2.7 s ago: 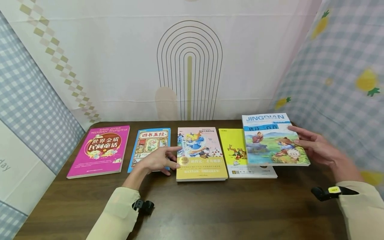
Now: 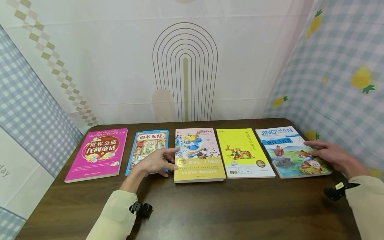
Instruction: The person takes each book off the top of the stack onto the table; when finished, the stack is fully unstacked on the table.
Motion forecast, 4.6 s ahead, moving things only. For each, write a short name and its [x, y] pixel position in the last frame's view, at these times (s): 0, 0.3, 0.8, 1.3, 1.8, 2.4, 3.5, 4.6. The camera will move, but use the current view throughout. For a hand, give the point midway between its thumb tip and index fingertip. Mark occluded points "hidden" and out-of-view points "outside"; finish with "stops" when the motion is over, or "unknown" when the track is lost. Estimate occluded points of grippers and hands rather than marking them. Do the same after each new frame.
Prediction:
right hand: [307, 146] [316, 139] [289, 129] [258, 135] [234, 144] [222, 149] [215, 153] [215, 153]

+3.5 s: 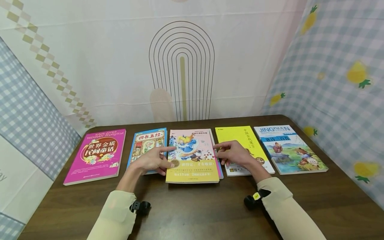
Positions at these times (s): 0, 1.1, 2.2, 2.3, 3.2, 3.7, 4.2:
pink and yellow Alice in Wonderland book: [192, 155] [192, 154] [186, 150] [185, 149] [165, 148] [147, 154] [129, 166]
left hand: [177, 156] [177, 153] [171, 147] [170, 147] [147, 147] [127, 155] [103, 170]

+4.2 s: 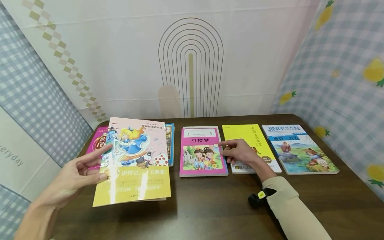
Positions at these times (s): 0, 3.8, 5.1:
pink and yellow Alice in Wonderland book: [135, 159] [78, 203] [78, 203]
left hand: [111, 161] [47, 212] [151, 155]

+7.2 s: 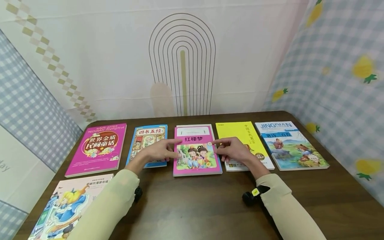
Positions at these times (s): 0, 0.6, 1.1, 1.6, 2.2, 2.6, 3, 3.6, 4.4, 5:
pink Dream of the Red Chamber book: [196, 149] [195, 150] [194, 149] [194, 149] [194, 146] [194, 142] [187, 139] [178, 141] [164, 142] [149, 156]
left hand: [183, 148] [183, 147] [182, 147] [182, 147] [182, 140] [180, 135] [174, 132] [163, 134] [145, 137] [129, 153]

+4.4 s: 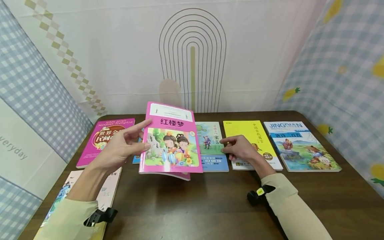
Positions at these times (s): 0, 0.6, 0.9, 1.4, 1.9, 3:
pink Dream of the Red Chamber book: [171, 138] [156, 151] [153, 165] [151, 185] [148, 198] hidden
left hand: [153, 132] [137, 147] [132, 159] [130, 176] [127, 185] unknown

